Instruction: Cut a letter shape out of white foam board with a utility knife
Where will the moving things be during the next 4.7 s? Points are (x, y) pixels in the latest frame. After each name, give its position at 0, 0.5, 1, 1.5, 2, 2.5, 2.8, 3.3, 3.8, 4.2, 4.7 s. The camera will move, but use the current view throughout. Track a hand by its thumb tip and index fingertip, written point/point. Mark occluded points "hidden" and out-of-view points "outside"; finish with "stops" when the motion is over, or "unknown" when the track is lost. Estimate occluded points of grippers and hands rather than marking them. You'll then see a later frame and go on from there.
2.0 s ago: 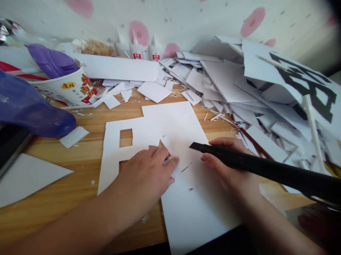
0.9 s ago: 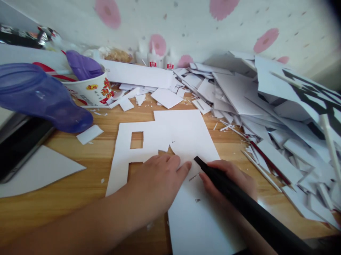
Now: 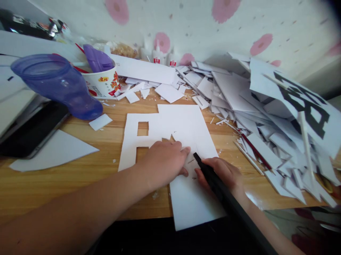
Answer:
black utility knife: (232, 205) (230, 209) (257, 200) (254, 126) (229, 125) (234, 119) (234, 120) (235, 119) (239, 118) (236, 127) (234, 131)
left hand: (188, 173)/(186, 152) (187, 171)/(186, 152) (181, 170)/(182, 157) (181, 197)/(185, 177) (183, 187)/(187, 179) (179, 170)/(176, 170) (183, 190)/(182, 181) (184, 192)/(187, 182) (182, 187)/(186, 163) (185, 184)/(187, 163) (182, 182)/(185, 164)
right hand: (200, 171)/(202, 165) (202, 177)/(204, 171) (215, 171)/(221, 164) (215, 133)/(215, 126) (201, 139)/(199, 134) (208, 127)/(208, 126) (206, 131)/(206, 129) (208, 127)/(208, 126) (209, 122)/(209, 118) (197, 126)/(198, 121) (193, 129)/(195, 124)

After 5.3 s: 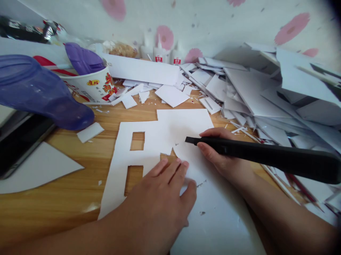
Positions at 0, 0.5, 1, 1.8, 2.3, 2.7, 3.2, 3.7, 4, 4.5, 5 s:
black utility knife: (261, 154) (260, 176) (270, 192) (276, 209) (318, 166) (257, 149) (268, 141) (278, 151) (287, 166) (284, 202) (287, 232)
left hand: (188, 217)/(191, 184) (192, 213)/(190, 179) (199, 211)/(191, 178) (196, 215)/(191, 177) (197, 214)/(189, 186) (201, 234)/(196, 206) (202, 228)/(197, 198) (193, 216)/(194, 189) (192, 214)/(193, 187) (193, 214)/(193, 184) (195, 215)/(195, 185)
right hand: (199, 144)/(202, 139) (198, 153)/(202, 149) (205, 163)/(209, 158) (212, 173)/(213, 166) (240, 156)/(241, 144) (211, 163)/(208, 152) (218, 152)/(217, 145) (215, 159)/(215, 153) (215, 163)/(215, 158) (215, 174)/(217, 172) (213, 183)/(219, 180)

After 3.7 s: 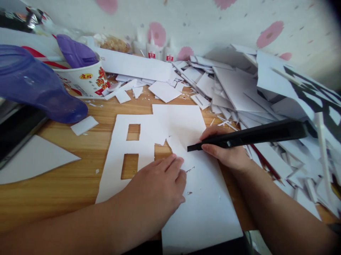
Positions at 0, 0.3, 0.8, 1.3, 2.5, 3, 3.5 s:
black utility knife: (248, 137) (253, 147) (249, 175) (249, 195) (257, 237) (298, 157) (245, 142)
left hand: (183, 195)/(184, 174) (182, 194)/(183, 172) (182, 194)/(183, 171) (185, 195)/(185, 171) (183, 191)/(180, 175) (169, 170)/(171, 162) (168, 178)/(171, 166)
right hand: (201, 146)/(201, 142) (201, 150)/(201, 146) (201, 159)/(202, 157) (199, 165)/(203, 163) (205, 183)/(209, 180) (248, 152)/(249, 158) (238, 147)/(246, 151)

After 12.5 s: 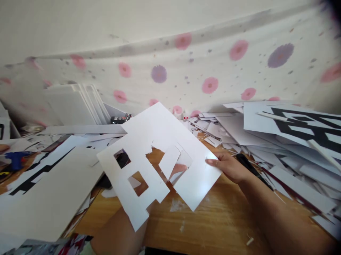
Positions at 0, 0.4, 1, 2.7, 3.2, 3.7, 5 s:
white foam board with cutouts: (160, 156) (177, 131) (194, 132) (198, 133) (194, 130) (193, 134) (194, 140)
right hand: (206, 160)/(205, 165) (218, 147)/(213, 150) (229, 160)/(224, 166) (209, 181)/(213, 188) (209, 177)/(214, 190) (211, 178)/(215, 189) (191, 184)/(190, 159)

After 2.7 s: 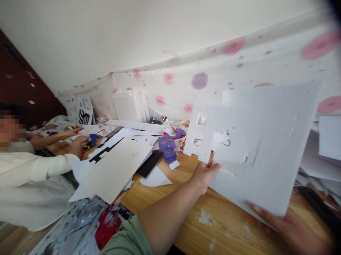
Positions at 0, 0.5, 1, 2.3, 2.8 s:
white foam board with cutouts: (242, 145) (237, 141) (235, 145) (238, 152) (247, 178)
left hand: (221, 165)/(219, 169) (221, 164)/(219, 166) (220, 163)/(221, 170) (227, 172)/(222, 159) (223, 208)/(219, 191)
right hand: (252, 205)/(256, 216) (254, 200)/(259, 218) (258, 202)/(260, 217) (229, 200)/(232, 172) (326, 235)/(320, 207)

